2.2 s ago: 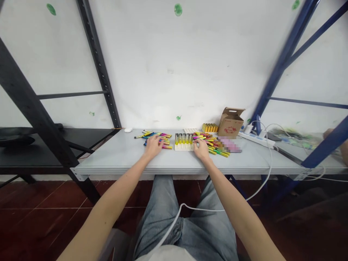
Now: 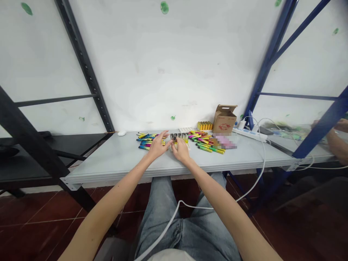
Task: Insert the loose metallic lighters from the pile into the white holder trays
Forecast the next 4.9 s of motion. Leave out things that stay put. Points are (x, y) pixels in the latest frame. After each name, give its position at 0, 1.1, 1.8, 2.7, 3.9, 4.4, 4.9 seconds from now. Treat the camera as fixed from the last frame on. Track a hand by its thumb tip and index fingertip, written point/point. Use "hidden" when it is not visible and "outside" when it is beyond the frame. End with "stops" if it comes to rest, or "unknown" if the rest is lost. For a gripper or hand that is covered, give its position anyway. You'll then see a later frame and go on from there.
blue-gold metallic lighter: (174, 143) (183, 143) (186, 143) (185, 144) (182, 144) (180, 143) (180, 141)
left hand: (171, 142)/(169, 132) (169, 147)/(169, 147) stops
right hand: (172, 144)/(172, 141) (186, 134)/(183, 143) (191, 135)/(187, 142) (187, 136)/(185, 144) (182, 136)/(180, 143) (179, 139)/(178, 139) (177, 141)/(178, 139)

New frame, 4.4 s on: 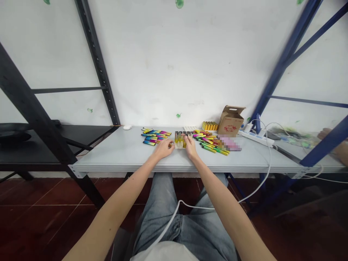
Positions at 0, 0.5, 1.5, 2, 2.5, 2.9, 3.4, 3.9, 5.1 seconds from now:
left hand: (174, 145)/(174, 144) (173, 146)/(174, 144) (173, 146)/(173, 147) (173, 146)/(174, 141) (173, 146)/(174, 144) (163, 140)/(164, 138) (154, 133)/(149, 133) (152, 135)/(147, 131) (143, 134)/(142, 133)
right hand: (185, 136)/(183, 136) (182, 138)/(183, 136) (183, 137)/(181, 133) (183, 139)/(182, 133) (190, 139)/(194, 132) (191, 142)/(191, 142) stops

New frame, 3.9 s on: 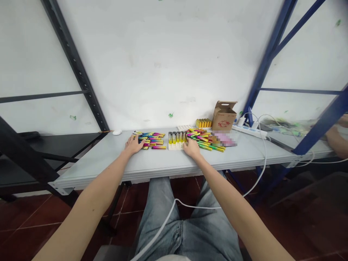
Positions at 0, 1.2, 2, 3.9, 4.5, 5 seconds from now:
gold gradient metallic lighter: (134, 136) (132, 137) (167, 141) hidden (192, 138) (191, 136)
left hand: (144, 139)/(138, 135) (134, 139)/(133, 137) (168, 142)/(169, 134) (172, 147)/(174, 149) stops
right hand: (185, 143)/(186, 142) (183, 144)/(185, 142) (169, 137)/(169, 142) unknown

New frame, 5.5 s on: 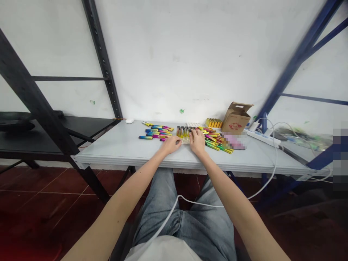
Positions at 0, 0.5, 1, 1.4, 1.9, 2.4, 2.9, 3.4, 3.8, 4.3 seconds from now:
left hand: (181, 141)/(182, 144) (181, 141)/(182, 144) (181, 142)/(182, 144) (181, 141)/(182, 144) (181, 142)/(181, 145) (181, 142)/(182, 144) (179, 142)/(182, 142) (176, 140)/(180, 142) (176, 138)/(178, 138) (171, 142)/(170, 137)
right hand: (191, 134)/(190, 131) (189, 136)/(189, 130) (191, 134)/(188, 130) (189, 135)/(188, 125) (187, 134)/(185, 129) (187, 136)/(190, 125) (192, 137)/(192, 133) (187, 142)/(187, 140) (187, 140)/(191, 132) (187, 139)/(188, 137)

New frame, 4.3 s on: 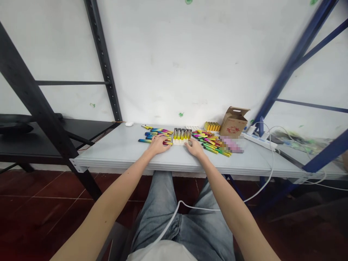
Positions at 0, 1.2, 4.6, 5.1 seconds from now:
pink-gold metallic lighter: (167, 143) (185, 139) hidden hidden
left hand: (170, 145)/(170, 140) (181, 142)/(185, 137) (167, 140)/(168, 143) (167, 140)/(168, 143)

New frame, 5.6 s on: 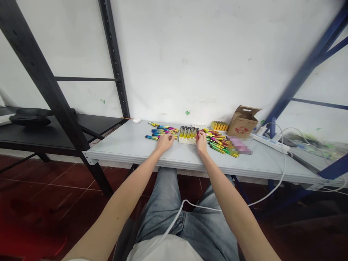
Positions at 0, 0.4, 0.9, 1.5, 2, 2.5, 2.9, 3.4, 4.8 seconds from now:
pink-gold metallic lighter: (198, 135) (197, 134) (199, 134) (197, 134) (194, 133) (194, 132) (193, 132) (190, 132) (194, 133)
left hand: (173, 137)/(174, 140) (173, 137)/(174, 141) (174, 137)/(174, 141) (183, 149)/(184, 141) (182, 149)/(183, 141) (182, 149)/(183, 141) (182, 149)/(184, 141) (181, 149)/(184, 141) (178, 142)/(179, 138)
right hand: (199, 132)/(197, 133) (196, 132)/(194, 136) (197, 133)/(196, 132) (196, 134)/(195, 132) (194, 133)/(193, 130) (195, 133)/(194, 127) (195, 133)/(193, 126) (191, 135)/(190, 130) (194, 140)/(196, 132)

